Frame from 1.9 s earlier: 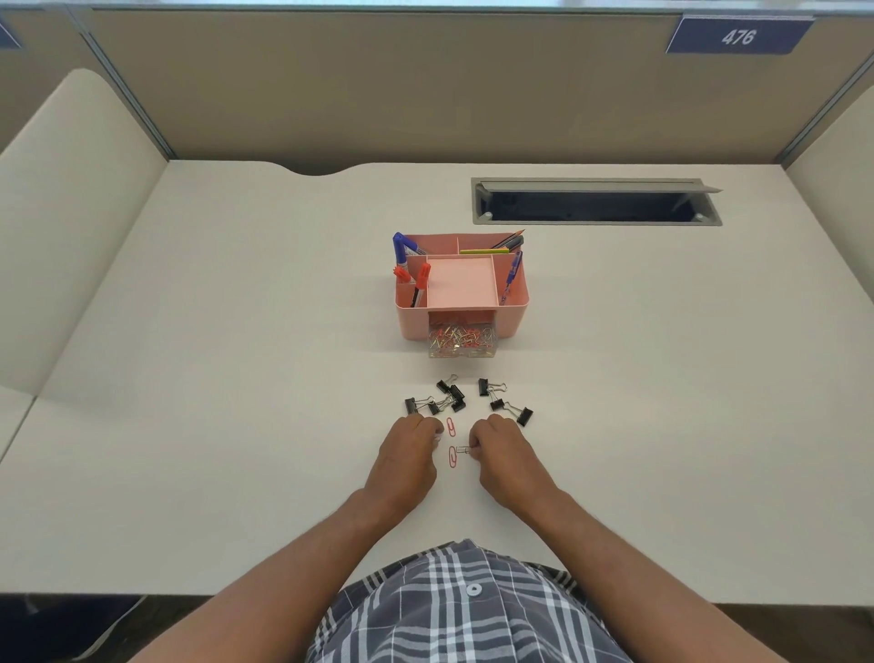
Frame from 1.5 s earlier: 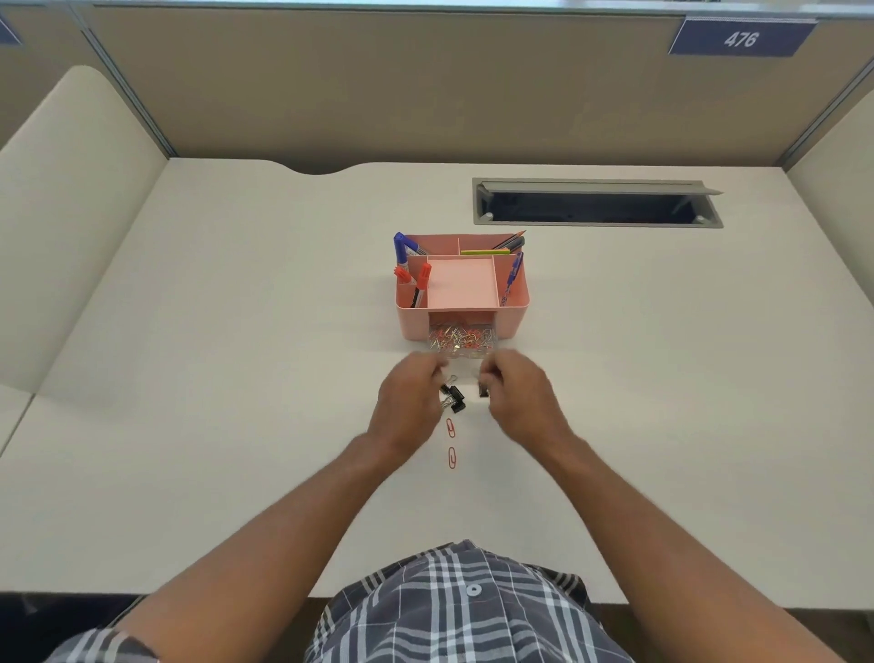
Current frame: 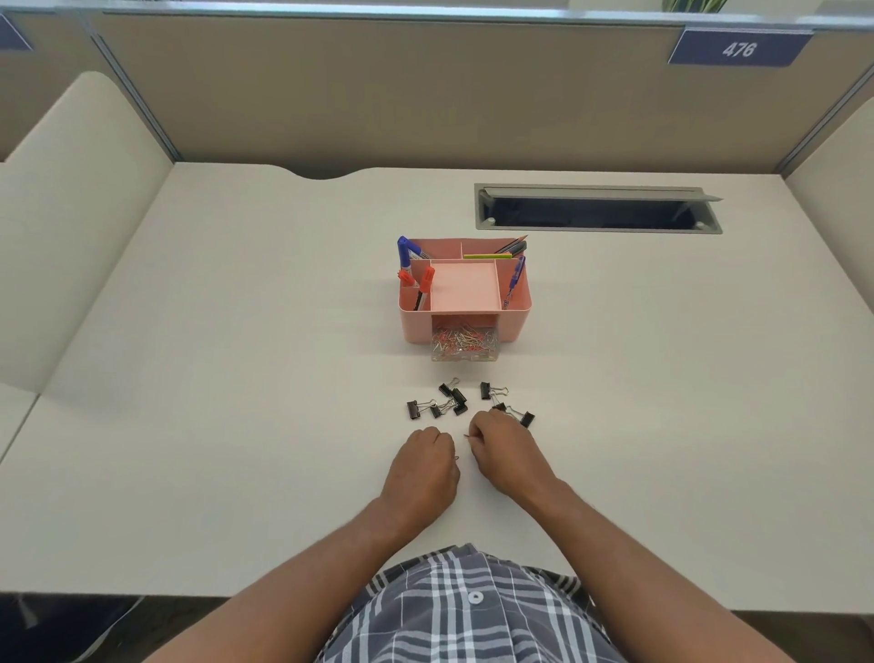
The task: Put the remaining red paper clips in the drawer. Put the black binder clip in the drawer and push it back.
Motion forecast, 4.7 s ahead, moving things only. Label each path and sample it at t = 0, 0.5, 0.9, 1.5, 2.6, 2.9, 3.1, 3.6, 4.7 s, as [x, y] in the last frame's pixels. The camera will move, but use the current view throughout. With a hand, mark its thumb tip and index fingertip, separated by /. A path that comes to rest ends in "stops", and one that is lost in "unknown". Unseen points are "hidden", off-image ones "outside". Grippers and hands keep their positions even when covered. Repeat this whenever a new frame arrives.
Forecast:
clear drawer of paper clips: [466, 344] [466, 344] [466, 344] [466, 344] [466, 344] [466, 344] [466, 344] [466, 344] [462, 321]
red paper clip: [468, 436] [481, 342] hidden hidden hidden hidden hidden hidden hidden
black binder clip: [457, 396] [457, 396] [457, 396] [471, 408] [474, 447] stops
small black binder clip: [498, 407] [498, 407] [498, 407] hidden [498, 409] [495, 411] [485, 419] stops
left hand: [444, 458]/[444, 461] [439, 353]/[449, 354] [431, 344]/[444, 339] [412, 418]/[411, 416] [432, 442]/[434, 420] [433, 425]/[438, 405] [439, 417]/[450, 394] [433, 377]/[395, 331] [430, 325]/[407, 300]
right hand: [479, 434]/[477, 441] [492, 345]/[478, 343] [485, 341]/[473, 343] [472, 416]/[469, 407] [527, 446]/[516, 430] [517, 441]/[502, 416] [511, 441]/[489, 418] [502, 378]/[529, 340] [497, 320]/[527, 316]

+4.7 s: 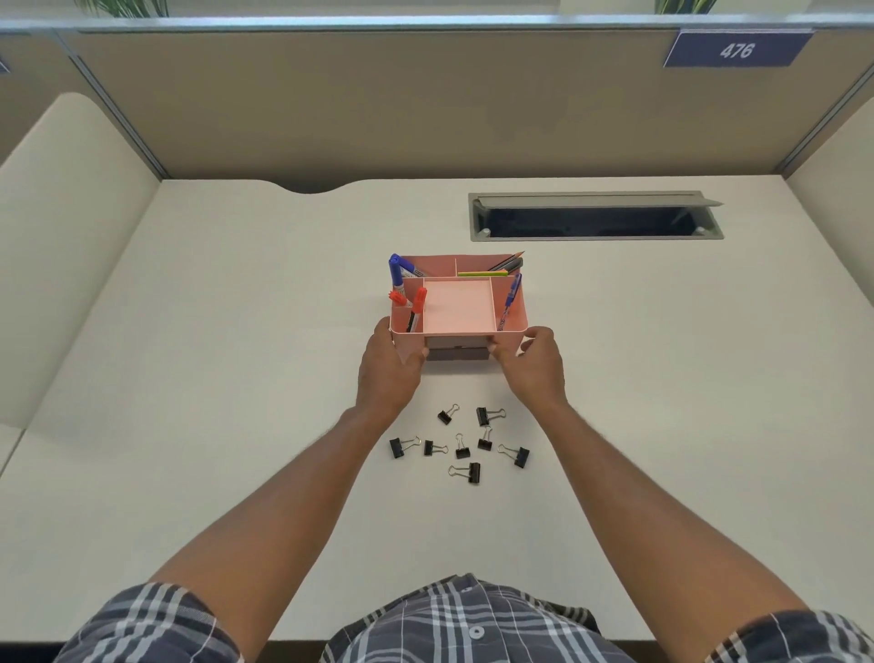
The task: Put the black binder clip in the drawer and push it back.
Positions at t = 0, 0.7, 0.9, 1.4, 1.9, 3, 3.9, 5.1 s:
clear plastic drawer: [457, 354] [456, 367] [458, 379] stops
black binder clip: [397, 447] hidden hidden hidden hidden [395, 448] [445, 374] hidden
small black binder clip: [429, 447] [429, 447] [429, 447] hidden hidden [430, 447] [465, 379] hidden
small black binder clip: [445, 417] [445, 417] [445, 417] [444, 417] [439, 415] [443, 382] hidden hidden
small black binder clip: [463, 452] [463, 452] [463, 452] [463, 452] [463, 452] [463, 452] [463, 452] [456, 370]
black binder clip: [482, 416] [482, 416] [482, 416] [482, 416] [491, 425] [466, 380] hidden hidden
black binder clip: [522, 457] [522, 457] [522, 457] [522, 457] [522, 457] [522, 457] [522, 457] [488, 375]
left hand: [425, 348]/[401, 321] [414, 391]/[418, 356] [419, 399]/[434, 376] [454, 423]/[437, 410] [441, 419]/[434, 413] [395, 458]/[399, 431] [449, 376]/[447, 368] [449, 373]/[448, 367]
right hand: [494, 340]/[525, 334] [473, 396]/[461, 372] [474, 410]/[459, 380] [484, 423]/[494, 410] [489, 428]/[487, 422] [431, 452]/[435, 438] [474, 365]/[467, 360] [481, 370]/[477, 369]

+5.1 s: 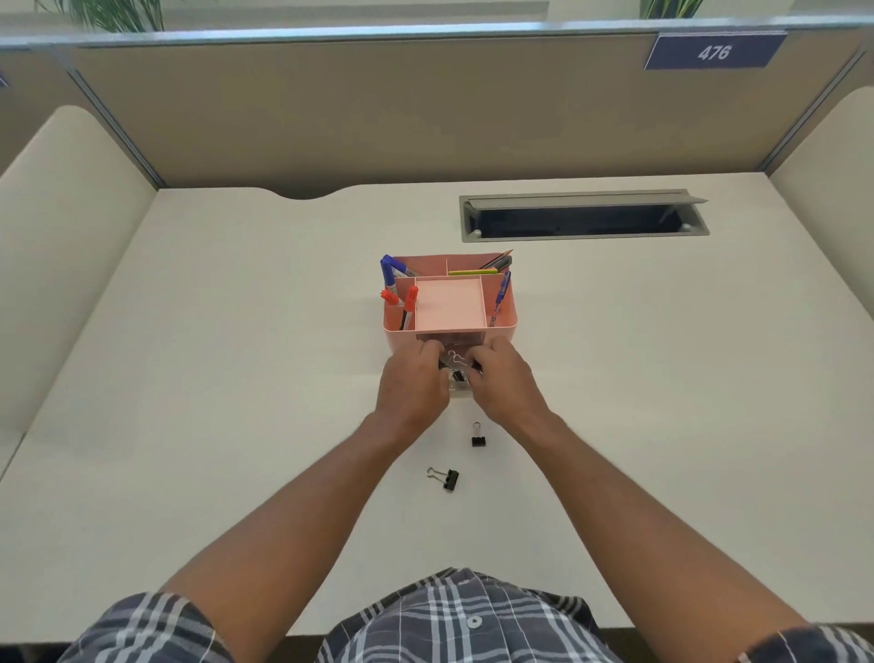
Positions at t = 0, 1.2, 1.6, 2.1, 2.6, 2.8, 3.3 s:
clear plastic drawer: [456, 380] [456, 380] [456, 380] [456, 380] [450, 367] [450, 351] [450, 350]
black binder clip: [451, 480] hidden [437, 370] hidden hidden hidden hidden
small black binder clip: [478, 440] [484, 414] [473, 366] hidden hidden hidden hidden
left hand: [442, 369]/[441, 363] [435, 449]/[432, 445] [429, 377]/[429, 375] [402, 390]/[394, 358] [431, 374]/[402, 329] [424, 355]/[399, 324] [422, 367]/[391, 336]
right hand: [473, 366]/[469, 365] [482, 414]/[481, 410] [472, 367]/[472, 364] [504, 378]/[507, 352] [477, 374]/[498, 333] [476, 355]/[499, 331] [485, 361]/[513, 342]

